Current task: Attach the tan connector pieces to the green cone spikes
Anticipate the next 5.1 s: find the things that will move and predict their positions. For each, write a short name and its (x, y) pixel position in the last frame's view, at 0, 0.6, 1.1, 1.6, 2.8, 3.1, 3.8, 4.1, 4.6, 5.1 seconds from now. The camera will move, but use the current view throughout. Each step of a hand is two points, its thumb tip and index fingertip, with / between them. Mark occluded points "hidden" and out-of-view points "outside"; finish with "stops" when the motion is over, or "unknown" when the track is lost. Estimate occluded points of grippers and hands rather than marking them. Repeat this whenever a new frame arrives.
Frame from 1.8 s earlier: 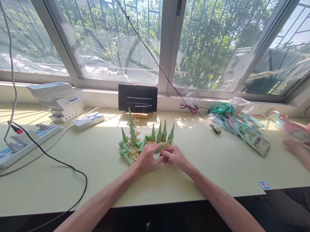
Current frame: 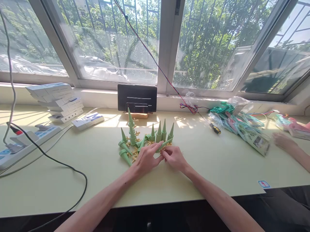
right hand: (162, 151)/(165, 159) (161, 151)/(164, 158) (161, 152)/(166, 160) (161, 152)/(164, 160) (161, 152)/(165, 161) (162, 151)/(164, 159) (161, 151)/(163, 159) (161, 150)/(163, 158) (163, 144)/(164, 153) (163, 146)/(164, 153)

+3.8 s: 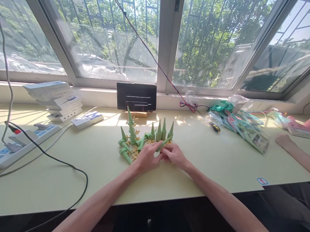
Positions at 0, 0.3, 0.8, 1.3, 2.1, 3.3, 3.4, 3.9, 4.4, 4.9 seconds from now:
left hand: (163, 152)/(165, 145) (164, 152)/(165, 140) (163, 148)/(161, 139) (162, 148)/(162, 140) (163, 150)/(162, 141) (162, 150)/(162, 142) (162, 150)/(163, 145) (162, 151)/(163, 151) (160, 147)/(163, 142) (161, 149)/(165, 144)
right hand: (161, 150)/(163, 158) (160, 148)/(163, 156) (163, 142)/(163, 152) (162, 144)/(164, 151) (163, 145)/(164, 149) (163, 145)/(165, 150) (163, 145)/(165, 151) (163, 147)/(166, 155) (164, 143)/(164, 149) (164, 143)/(168, 153)

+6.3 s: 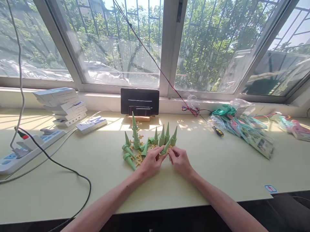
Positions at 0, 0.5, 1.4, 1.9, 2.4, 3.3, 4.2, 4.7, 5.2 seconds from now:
green cone spike: (166, 147) (166, 147) (165, 146) (166, 145) (167, 144) (165, 145) (164, 159) (164, 161) (164, 161)
left hand: (166, 155)/(169, 150) (165, 154)/(169, 148) (166, 153)/(166, 148) (166, 153)/(167, 152) (168, 153)/(171, 151) (167, 155)/(165, 147) (169, 163)/(168, 157) (165, 154)/(165, 155) (162, 154)/(166, 156)
right hand: (169, 150)/(172, 159) (168, 148)/(171, 157) (169, 147)/(170, 155) (168, 151)/(170, 157) (167, 152)/(168, 153) (174, 145)/(173, 151) (173, 148)/(174, 151) (173, 152)/(175, 155) (174, 153)/(173, 155)

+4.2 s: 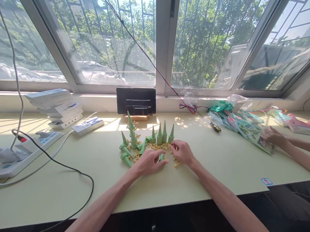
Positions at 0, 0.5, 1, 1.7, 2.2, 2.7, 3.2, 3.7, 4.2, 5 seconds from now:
tan connector piece: (171, 146) hidden hidden hidden (168, 146) (164, 148) (163, 148) (163, 147) (163, 147) (169, 144)
left hand: (167, 161)/(166, 156) (163, 152)/(163, 153) (160, 153)/(164, 155) (160, 153)/(165, 155) (161, 153)/(164, 153) (164, 154)/(165, 153) (162, 151)/(163, 154) (161, 150)/(162, 154) (162, 150)/(163, 153) (165, 157)/(164, 155)
right hand: (171, 146)/(172, 150) (171, 151)/(173, 153) (172, 151)/(171, 153) (171, 150)/(171, 154) (169, 145)/(170, 150) (166, 148)/(166, 151) (167, 147)/(166, 150) (165, 148)/(164, 150) (165, 149)/(164, 152) (169, 144)/(168, 147)

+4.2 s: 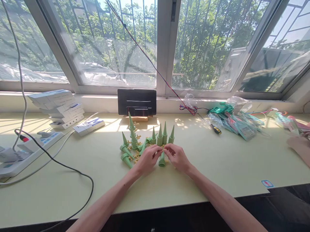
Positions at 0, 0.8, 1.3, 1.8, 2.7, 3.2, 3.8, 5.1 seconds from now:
green cone spike: (162, 160) (162, 160) (162, 160) (162, 161) (162, 160) (162, 151) (165, 144) (163, 144)
tan connector piece: (163, 148) (169, 145) (168, 146) (168, 147) (169, 147) (168, 147) stops
left hand: (162, 151)/(163, 154) (166, 158)/(165, 156) (168, 165)/(167, 160) (168, 165)/(167, 162) (167, 161)/(168, 159) (164, 158)/(167, 151) (162, 151)/(163, 143) (164, 152)/(164, 147)
right hand: (165, 150)/(164, 152) (169, 145)/(168, 148) (168, 146)/(168, 150) (168, 146)/(168, 150) (168, 146)/(169, 150) (169, 146)/(168, 150) (166, 149)/(166, 151) (167, 149)/(166, 153)

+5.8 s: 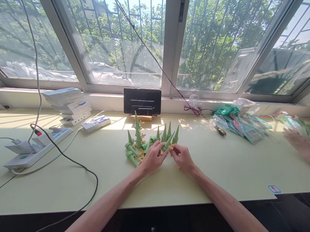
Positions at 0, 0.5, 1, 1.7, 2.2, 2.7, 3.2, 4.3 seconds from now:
green cone spike: (167, 144) (163, 141) (164, 141) (164, 138) (165, 140) stops
right hand: (170, 149)/(169, 153) (173, 144)/(172, 148) (173, 145)/(172, 148) (174, 145)/(173, 147) (171, 146)/(171, 146) (171, 146)/(170, 147) (170, 146)/(170, 147) (171, 146)/(172, 154)

